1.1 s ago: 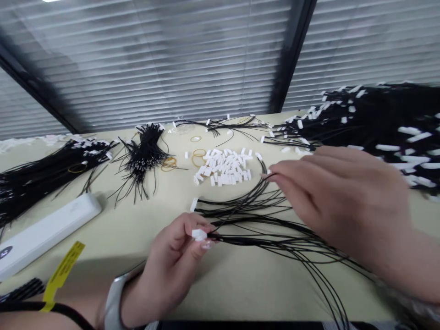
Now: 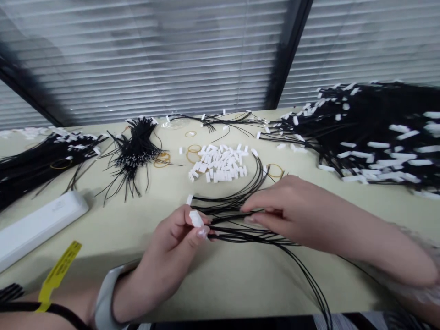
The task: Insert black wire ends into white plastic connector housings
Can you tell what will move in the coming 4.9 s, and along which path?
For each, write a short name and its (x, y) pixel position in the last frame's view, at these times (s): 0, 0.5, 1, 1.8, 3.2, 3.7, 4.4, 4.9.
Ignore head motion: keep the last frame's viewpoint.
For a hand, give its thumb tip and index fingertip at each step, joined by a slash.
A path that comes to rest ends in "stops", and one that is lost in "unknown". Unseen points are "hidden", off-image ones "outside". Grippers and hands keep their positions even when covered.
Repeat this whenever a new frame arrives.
white plastic connector housing: (196, 219) (204, 219) (204, 218) (207, 220) (211, 225) (213, 230) (215, 228) (213, 223)
black wire bundle with white connector: (272, 239) (276, 247) (267, 253) (258, 257) (255, 277) (256, 290) (257, 288) (262, 276)
left hand: (212, 225)/(205, 236) (215, 230)/(215, 235) (213, 231)/(215, 235) (215, 232)/(216, 238) (218, 238)/(217, 250) (224, 245)/(220, 256) (226, 241)/(220, 253) (223, 237)/(219, 248)
right hand: (255, 211)/(253, 215) (321, 125)/(320, 119) (252, 192)/(237, 180) (235, 206)/(225, 212) (245, 236)/(237, 225) (246, 233)/(240, 234) (244, 229)/(244, 228) (246, 208)/(243, 212)

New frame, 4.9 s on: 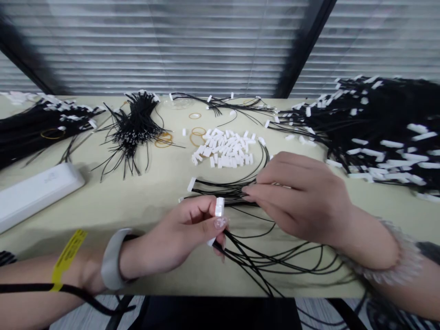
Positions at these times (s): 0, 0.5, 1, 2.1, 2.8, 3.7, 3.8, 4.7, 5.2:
white plastic connector housing: (219, 207) (220, 209) (224, 218) (221, 215) (218, 212) (223, 216) (224, 218) (227, 236) (229, 245)
black wire bundle with white connector: (268, 261) (266, 265) (266, 271) (261, 263) (258, 260) (257, 267) (257, 269) (261, 272) (258, 276)
left hand: (229, 221)/(224, 232) (233, 222)/(226, 236) (235, 232)/(225, 246) (224, 204)/(226, 228) (224, 206)/(220, 230) (231, 217)/(222, 242) (232, 221)/(221, 245) (231, 244)/(212, 259) (233, 254)/(212, 269)
right hand: (255, 194)/(251, 198) (246, 203)/(240, 210) (246, 203)/(245, 212) (240, 204)/(244, 217) (244, 202)/(238, 213) (252, 211)/(249, 224) (249, 214)/(254, 228) (244, 235)/(240, 240) (243, 236)/(234, 247)

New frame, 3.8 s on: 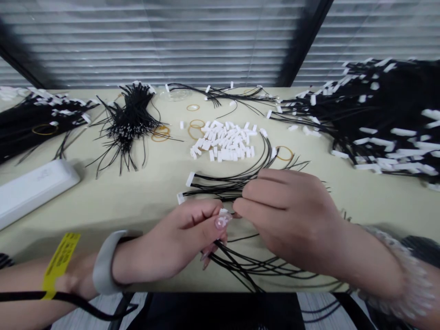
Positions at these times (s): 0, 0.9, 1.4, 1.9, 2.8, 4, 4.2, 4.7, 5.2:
white plastic connector housing: (223, 214) (227, 234) (230, 243) (231, 250) (230, 245) (223, 226) (223, 226) (225, 229) (226, 235)
black wire bundle with white connector: (260, 268) (264, 272) (261, 276) (262, 281) (253, 273) (239, 265) (239, 267) (254, 268) (256, 273)
left hand: (233, 217)/(221, 242) (232, 242)/(211, 257) (234, 252)/(212, 268) (235, 261)/(219, 274) (233, 255)/(221, 267) (226, 230)/(211, 252) (227, 230)/(210, 252) (229, 235)/(213, 255) (232, 243)/(212, 260)
right hand: (251, 209)/(256, 224) (245, 232)/(242, 237) (244, 233)/(235, 245) (241, 252)/(235, 257) (245, 244)/(238, 240) (262, 245)/(251, 256) (255, 248)/(253, 258) (233, 232)/(242, 237) (232, 232)/(237, 236)

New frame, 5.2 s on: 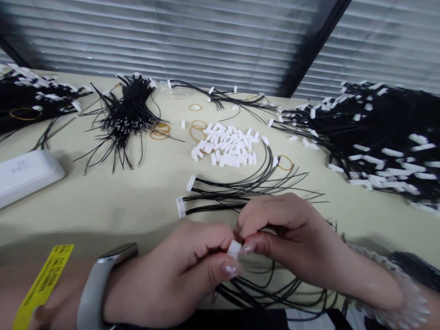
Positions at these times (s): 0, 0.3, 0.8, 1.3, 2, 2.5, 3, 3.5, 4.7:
white plastic connector housing: (234, 249) (236, 264) (241, 291) (248, 310) (246, 297) (227, 223) (234, 221) (233, 211) (222, 210)
black wire bundle with white connector: (268, 295) (272, 299) (274, 306) (284, 318) (279, 314) (279, 278) (289, 290) (295, 280) (293, 246)
left hand: (241, 259)/(220, 279) (244, 278)/(226, 293) (263, 301)/(233, 324) (255, 329)/outside (248, 307)/(235, 321) (229, 229)/(215, 255) (237, 227)/(227, 239) (240, 224)/(228, 235) (232, 222)/(230, 229)
right hand: (240, 246)/(245, 251) (244, 262)/(246, 266) (255, 277)/(252, 289) (262, 307)/(250, 290) (255, 280)/(252, 279) (263, 221)/(267, 233) (246, 217)/(243, 224) (245, 201)/(248, 219) (248, 243)/(248, 253)

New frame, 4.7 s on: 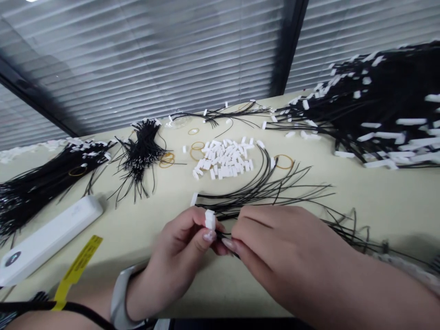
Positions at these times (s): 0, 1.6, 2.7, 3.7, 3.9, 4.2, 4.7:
white plastic connector housing: (210, 220) (209, 208) (214, 215) (201, 207) (201, 207) (199, 204) (202, 211)
black wire bundle with white connector: (282, 246) (286, 231) (263, 254) (254, 238) (249, 244) (254, 248) (258, 258)
left hand: (218, 229)/(220, 237) (214, 215)/(215, 229) (219, 224)/(214, 240) (211, 214)/(212, 222) (209, 214)/(210, 224) (207, 212)/(210, 220) (208, 219)/(213, 226)

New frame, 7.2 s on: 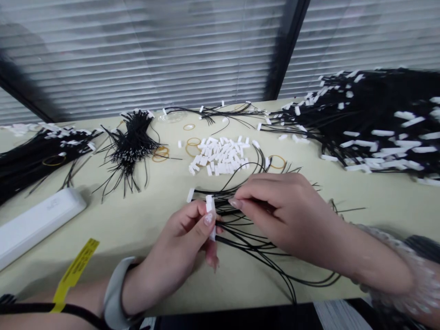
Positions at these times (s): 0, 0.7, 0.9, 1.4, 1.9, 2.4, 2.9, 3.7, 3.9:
white plastic connector housing: (210, 204) (214, 213) (215, 216) (208, 207) (211, 207) (208, 202) (213, 208) (218, 216) (217, 218)
black wire bundle with white connector: (265, 245) (266, 253) (269, 255) (265, 246) (268, 244) (281, 223) (279, 225) (266, 250) (268, 250)
left hand: (223, 212)/(218, 226) (225, 219)/(217, 241) (227, 222)/(219, 246) (221, 216)/(217, 232) (224, 213)/(217, 232) (219, 209)/(216, 225) (224, 213)/(219, 229) (225, 224)/(217, 242) (227, 227)/(218, 245)
right hand: (244, 201)/(241, 213) (242, 207)/(243, 212) (238, 207)/(238, 211) (237, 237)/(255, 245) (244, 225)/(245, 236) unknown

